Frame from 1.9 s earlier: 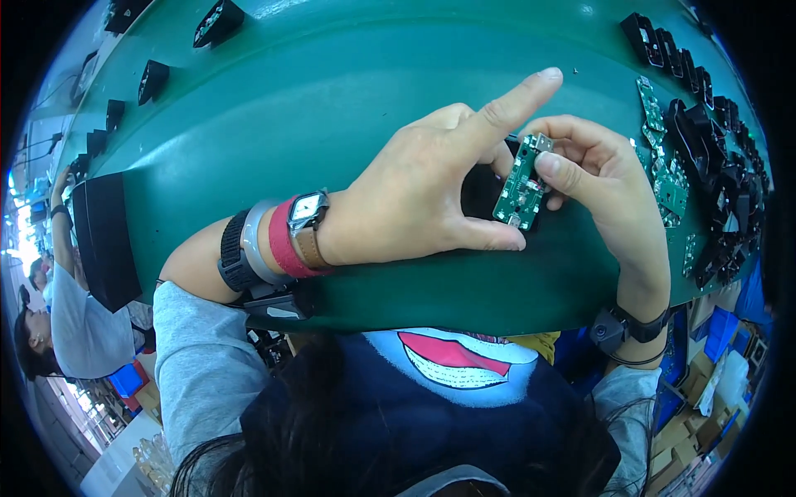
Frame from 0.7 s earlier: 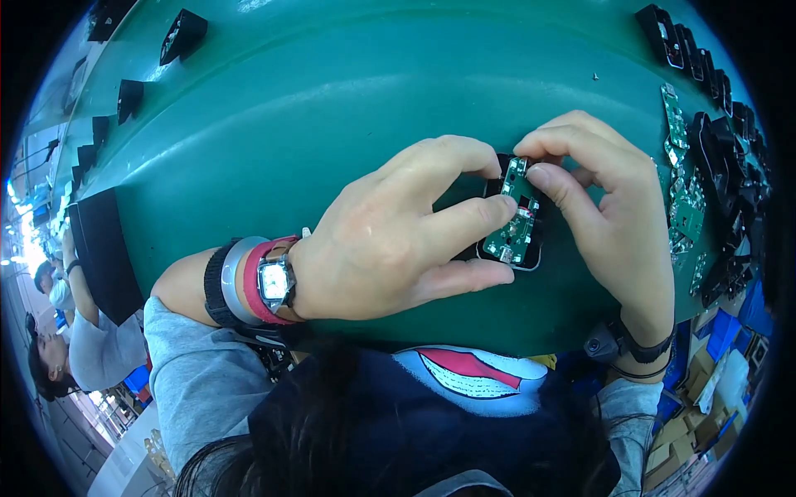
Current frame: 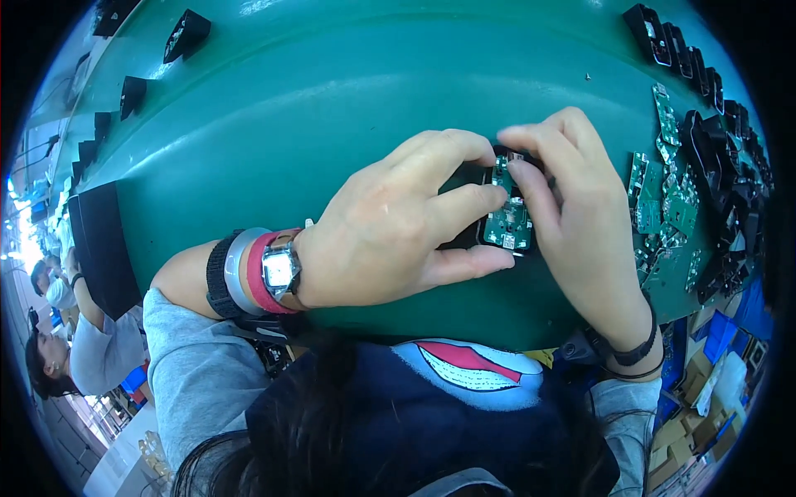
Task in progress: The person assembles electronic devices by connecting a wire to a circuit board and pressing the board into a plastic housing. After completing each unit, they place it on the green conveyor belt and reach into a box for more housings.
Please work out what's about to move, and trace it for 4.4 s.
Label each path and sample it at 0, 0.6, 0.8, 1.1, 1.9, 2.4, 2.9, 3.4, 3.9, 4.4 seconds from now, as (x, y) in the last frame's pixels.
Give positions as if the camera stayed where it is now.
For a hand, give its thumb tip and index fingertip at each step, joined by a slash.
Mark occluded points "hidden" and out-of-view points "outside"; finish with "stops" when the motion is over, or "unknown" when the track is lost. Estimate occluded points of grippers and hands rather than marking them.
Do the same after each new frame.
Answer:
green circuit board: (509, 205) (516, 214) (533, 219) outside outside outside outside outside hidden hidden
black plastic housing: (507, 206) (513, 217) (535, 223) outside outside stops
green circuit board: (647, 196) (647, 196) (647, 196) (647, 196) (556, 147) (557, 173) (531, 239) (555, 177) (534, 171) (541, 177)
black plastic housing: (647, 35) (647, 35) (647, 35) (647, 35) (647, 35) (636, 34) (578, 175) (567, 159) (490, 232) (490, 232)
left hand: (484, 262)/(502, 199) (478, 233)/(499, 193) (474, 196)/(503, 169) outside (520, 199)/(568, 121) (521, 192)/(535, 167) (512, 252)/(532, 230) (534, 160)/(554, 114) (548, 137)/(550, 114) (545, 164)/(560, 155)
right hand: (530, 174)/(521, 146) (521, 252)/(519, 214) (551, 265)/(561, 226) (517, 302)/(522, 287) (609, 73)/(621, 52) (635, 51)/(651, 37) (595, 221)/(599, 184) (578, 211)/(564, 190) (574, 233)/(575, 206) (533, 192)/(526, 178)

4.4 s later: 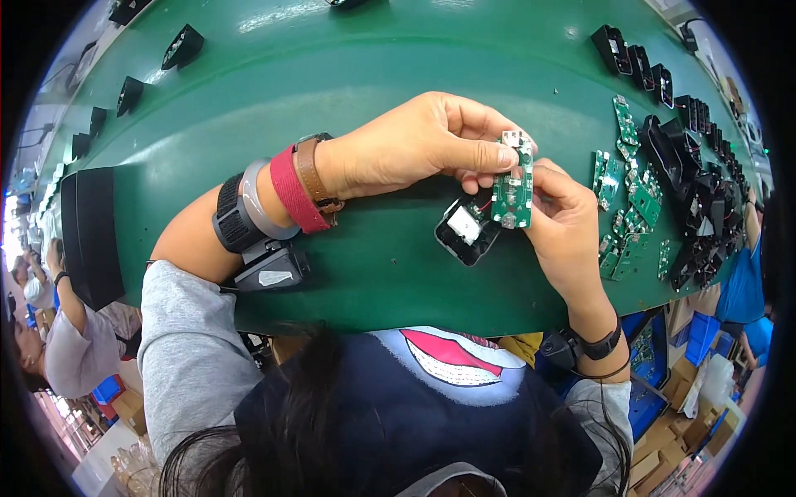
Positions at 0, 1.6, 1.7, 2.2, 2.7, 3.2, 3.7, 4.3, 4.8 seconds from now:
green circuit board: (512, 180) (492, 240) (490, 241) (499, 236) (508, 242) (512, 255) (519, 246) (507, 227) (522, 232)
left hand: (515, 158)/(527, 154) (472, 270)/(503, 200) (478, 268)/(507, 199) (483, 261)/(496, 204) (490, 253)/(490, 214) (493, 259)/(495, 223) (489, 254)/(489, 228) (489, 248)/(493, 206) (489, 282)/(540, 189)
right hand: (506, 191)/(499, 179) (512, 242)/(507, 222) (507, 233)/(505, 221) (520, 246)/(521, 237) (532, 239)/(529, 231) (528, 226)/(519, 214) (527, 230)/(531, 197) (522, 231)/(514, 185) (523, 237)/(525, 200)

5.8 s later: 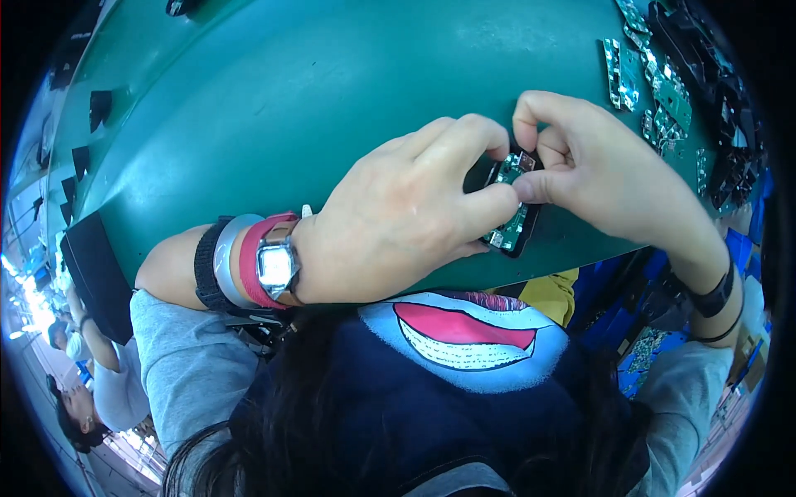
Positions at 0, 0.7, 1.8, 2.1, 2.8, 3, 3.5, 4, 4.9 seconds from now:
green circuit board: (510, 201) (490, 110) outside stops
black plastic housing: (510, 206) (498, 112) outside stops
green circuit board: hidden (657, 96) (657, 96) (657, 96) (657, 96) (657, 96) (657, 96) (594, 30) (507, 40)
left hand: (475, 237)/(501, 202) (472, 134)/(503, 65) outside unknown
right hand: (525, 187)/(539, 151) (580, 241)/(591, 218) unknown

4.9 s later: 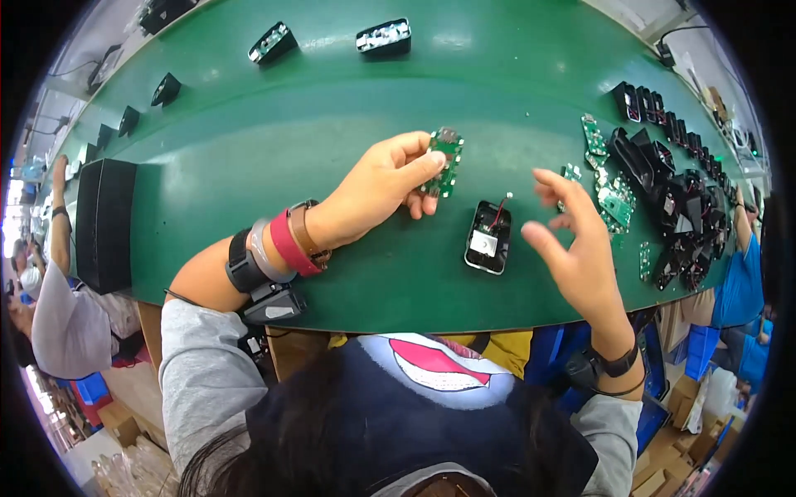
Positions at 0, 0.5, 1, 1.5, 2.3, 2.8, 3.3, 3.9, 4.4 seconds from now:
green circuit board: (442, 163) (479, 195) (482, 214) (473, 211) (480, 221) (497, 225) (500, 224) (504, 227) (505, 229)
left hand: (442, 151)/(455, 158) (478, 185)/(487, 191) (477, 209)/(488, 200) (478, 200)/(479, 193) (473, 260)/(487, 202) (494, 264)/(506, 206) (499, 263)/(499, 215) (499, 267)/(502, 217) (495, 266)/(495, 238)
right hand: (524, 233)/(518, 188) (481, 222)/(484, 219) (479, 223)/(476, 217) (475, 218)/(471, 212) (497, 214)/(491, 203) (517, 244)/(511, 212) (522, 245)/(531, 196) (536, 238)/(531, 228) (531, 238)/(526, 226)

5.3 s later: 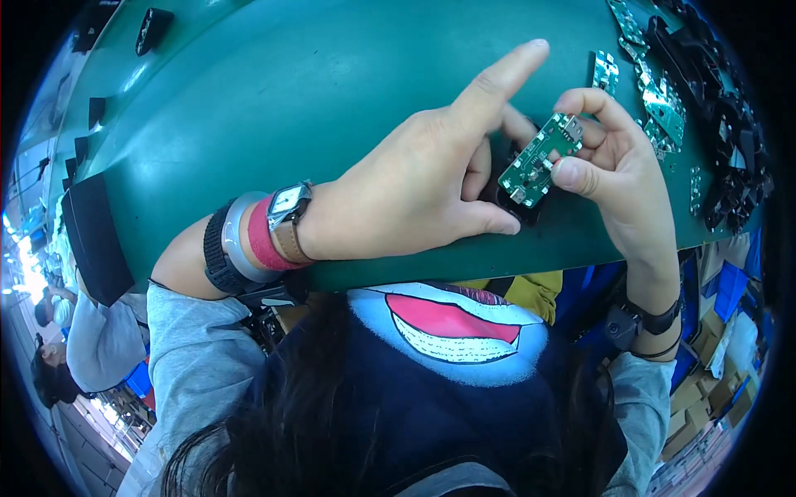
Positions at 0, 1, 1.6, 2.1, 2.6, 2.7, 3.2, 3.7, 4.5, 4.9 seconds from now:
black plastic housing: (520, 193) (505, 195) (495, 198) outside outside outside outside outside hidden hidden
green circuit board: (541, 160) (503, 191) (491, 204) (455, 36) outside outside outside outside hidden hidden
green circuit board: (604, 75) (604, 75) (604, 75) (604, 75) (606, 118) (610, 113) (455, 93) (515, 107) (519, 130) (534, 140)
black plastic housing: outside outside outside outside outside outside (571, 105) (531, 179) stops
left hand: (503, 229)/(530, 51) (477, 224)/(499, 193) (473, 207)/(503, 180) outside (573, 96)/(609, 98) (576, 100)/(606, 91) (460, 122)/(484, 38) (506, 149)/(510, 50) (516, 174)/(522, 82) (526, 182)/(532, 94)
right hand: (555, 168)/(554, 101) (517, 179)/(525, 151) (586, 196)/(598, 163) (638, 173)/(641, 160) (643, 55)/(649, 46) (629, 11)/(648, 3) (590, 100)/(551, 61) (530, 115)/(531, 98) (541, 130)/(537, 97) (542, 134)/(540, 126)

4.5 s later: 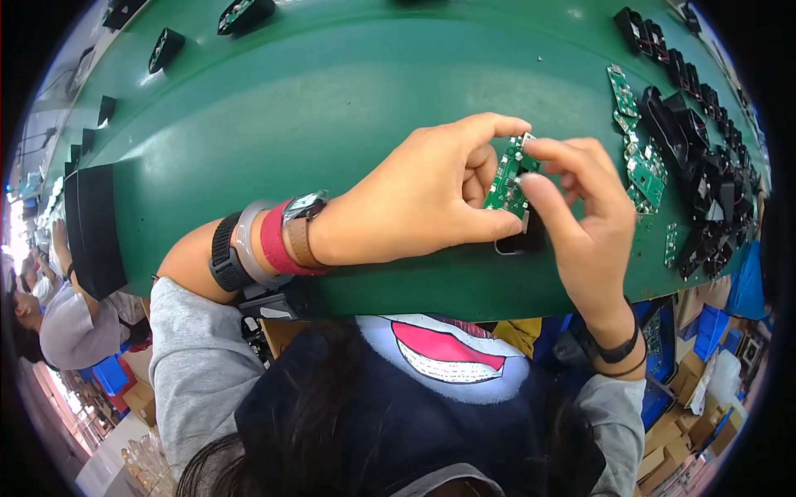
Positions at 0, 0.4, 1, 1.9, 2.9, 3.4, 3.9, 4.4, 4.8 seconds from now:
green circuit board: (512, 180) (523, 190) (523, 197) (527, 197) (531, 200) (531, 204) (537, 208) (542, 219) (538, 197)
left hand: (507, 225)/(520, 135) (517, 233)/(529, 147) (519, 246)/(528, 161) (512, 233)/(527, 164) (524, 252)/(529, 168) (515, 250)/(545, 162) (518, 245)/(542, 175) (511, 252)/(553, 200) (510, 243)/(563, 160)
right hand: (535, 182)/(533, 150) (535, 186)/(534, 179) (543, 206)/(536, 189) (564, 212)/(561, 200) (549, 211)/(558, 195) (545, 218)/(555, 207) (551, 216)/(562, 205) (554, 228)/(584, 189) (548, 211)/(575, 149)

